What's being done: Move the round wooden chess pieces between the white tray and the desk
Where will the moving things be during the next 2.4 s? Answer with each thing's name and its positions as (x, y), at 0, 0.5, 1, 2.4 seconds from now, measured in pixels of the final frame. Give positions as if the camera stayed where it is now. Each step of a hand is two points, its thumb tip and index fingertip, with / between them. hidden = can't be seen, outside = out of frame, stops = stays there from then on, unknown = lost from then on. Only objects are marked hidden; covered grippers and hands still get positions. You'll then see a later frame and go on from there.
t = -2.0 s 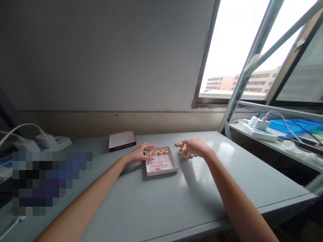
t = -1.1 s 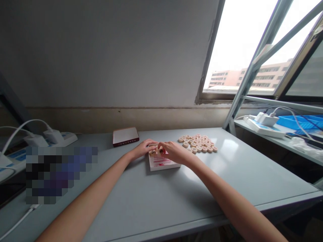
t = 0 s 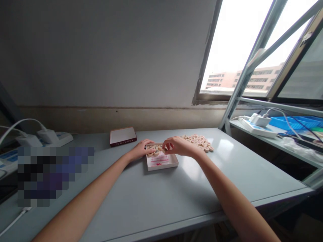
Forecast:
round wooden chess piece: hidden hidden (183, 143) (168, 151)
right hand: (166, 152)/(164, 150) (169, 150)/(169, 152) (182, 141)/(182, 139) (176, 138)/(175, 138)

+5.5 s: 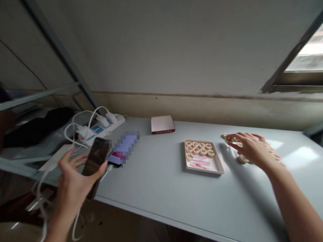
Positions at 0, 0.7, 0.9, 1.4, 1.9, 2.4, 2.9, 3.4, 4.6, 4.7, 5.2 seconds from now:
black smartphone with tan screen: (96, 163) (133, 177) (134, 178) (132, 178) (131, 178) (133, 162) (134, 159) (136, 156) (138, 155) (138, 155) (133, 159)
round wooden chess piece: (228, 141) (219, 142) (214, 142) (205, 159) (197, 156) stops
round wooden chess piece: hidden hidden hidden (225, 135) (225, 135) (222, 138) (219, 141) (217, 143) (211, 154) (212, 155) (207, 157)
left hand: (109, 166)/(74, 149) (110, 208)/(116, 193) (123, 202)/(126, 182) (122, 201)/(115, 179) (124, 196)/(112, 177) (134, 178)/(121, 162) (135, 173)/(134, 156) (140, 164)/(141, 150) (142, 161)/(142, 149) (142, 162)/(142, 150) (154, 155)/(155, 143)
right hand: (228, 140)/(226, 139) (220, 142)/(217, 139) (215, 143)/(212, 139) (203, 159)/(200, 157) (199, 157)/(196, 155) (216, 141)/(212, 138) (221, 140)/(223, 139) (216, 142)/(218, 140) (211, 155)/(210, 154) (211, 156)/(210, 154) (210, 159)/(210, 157)

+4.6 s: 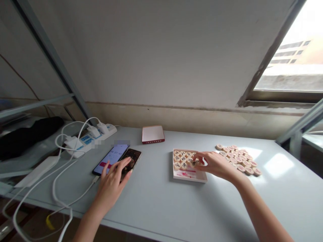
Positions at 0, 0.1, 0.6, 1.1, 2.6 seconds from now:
black smartphone with tan screen: (127, 165) (127, 165) (122, 170) stops
left hand: (131, 172)/(131, 159) (131, 172)/(131, 160) (142, 165)/(144, 153) (184, 156)/(185, 145) (184, 164)/(185, 152)

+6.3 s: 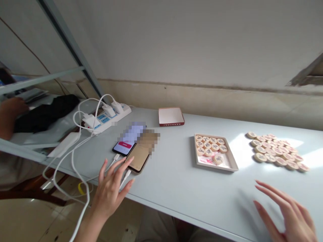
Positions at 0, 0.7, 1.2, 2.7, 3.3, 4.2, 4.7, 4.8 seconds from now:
left hand: (131, 178)/(133, 160) (130, 171)/(133, 154) (124, 176)/(128, 160) (137, 170)/(140, 150) (132, 163)/(136, 147) (199, 130)/(201, 131) (202, 131)/(203, 135) (202, 131)/(203, 135)
right hand: (258, 207)/(256, 184) (255, 204)/(251, 185) (258, 205)/(251, 187) (259, 206)/(248, 189) (260, 202)/(251, 186) (262, 158)/(257, 149) (222, 160)/(218, 156) (222, 160)/(218, 155)

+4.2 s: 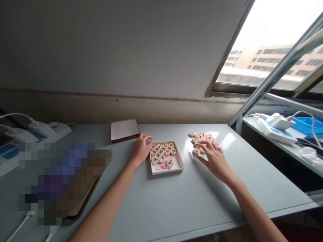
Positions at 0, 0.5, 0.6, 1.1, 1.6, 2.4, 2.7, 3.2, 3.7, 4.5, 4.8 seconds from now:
round wooden chess piece: hidden hidden hidden hidden hidden (191, 152) (177, 158) (175, 160) stops
left hand: (152, 140)/(155, 141) (155, 141)/(157, 144) (155, 141)/(157, 144) (155, 141)/(157, 144) (155, 141)/(157, 144) (162, 160)/(160, 139) (161, 164)/(162, 142) (159, 157)/(160, 139) (72, 232)/(73, 211) (62, 221)/(52, 203) (58, 209)/(50, 190)
right hand: (197, 154)/(194, 147) (172, 165)/(168, 162) (171, 164)/(168, 161) (170, 161)/(168, 159) (171, 159)/(171, 161) (191, 155)/(190, 152) (176, 159)/(175, 158) (175, 160)/(172, 158) (176, 158)/(175, 153) (179, 155)/(179, 152) (182, 152)/(180, 150)

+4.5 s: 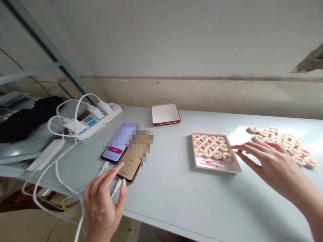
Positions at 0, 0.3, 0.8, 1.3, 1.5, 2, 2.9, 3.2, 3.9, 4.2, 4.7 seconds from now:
round wooden chess piece: hidden hidden hidden hidden hidden hidden (260, 144) (257, 145) (199, 142) (199, 144) (198, 146)
left hand: (124, 181)/(118, 167) (121, 172)/(115, 157) (129, 169)/(129, 153) (138, 172)/(140, 156) (140, 172)/(141, 155) (114, 168)/(115, 153) (196, 142)/(191, 149) (195, 133)/(191, 138) (194, 131)/(192, 135) stops
right hand: (240, 154)/(234, 149) (244, 151)/(237, 146) (243, 153)/(236, 148) (244, 151)/(236, 149) (244, 152)/(236, 149) (244, 153)/(236, 150) (270, 147)/(268, 143) (267, 148)/(263, 146) (203, 146)/(202, 147) (205, 147)/(202, 150) (246, 143)/(253, 128)

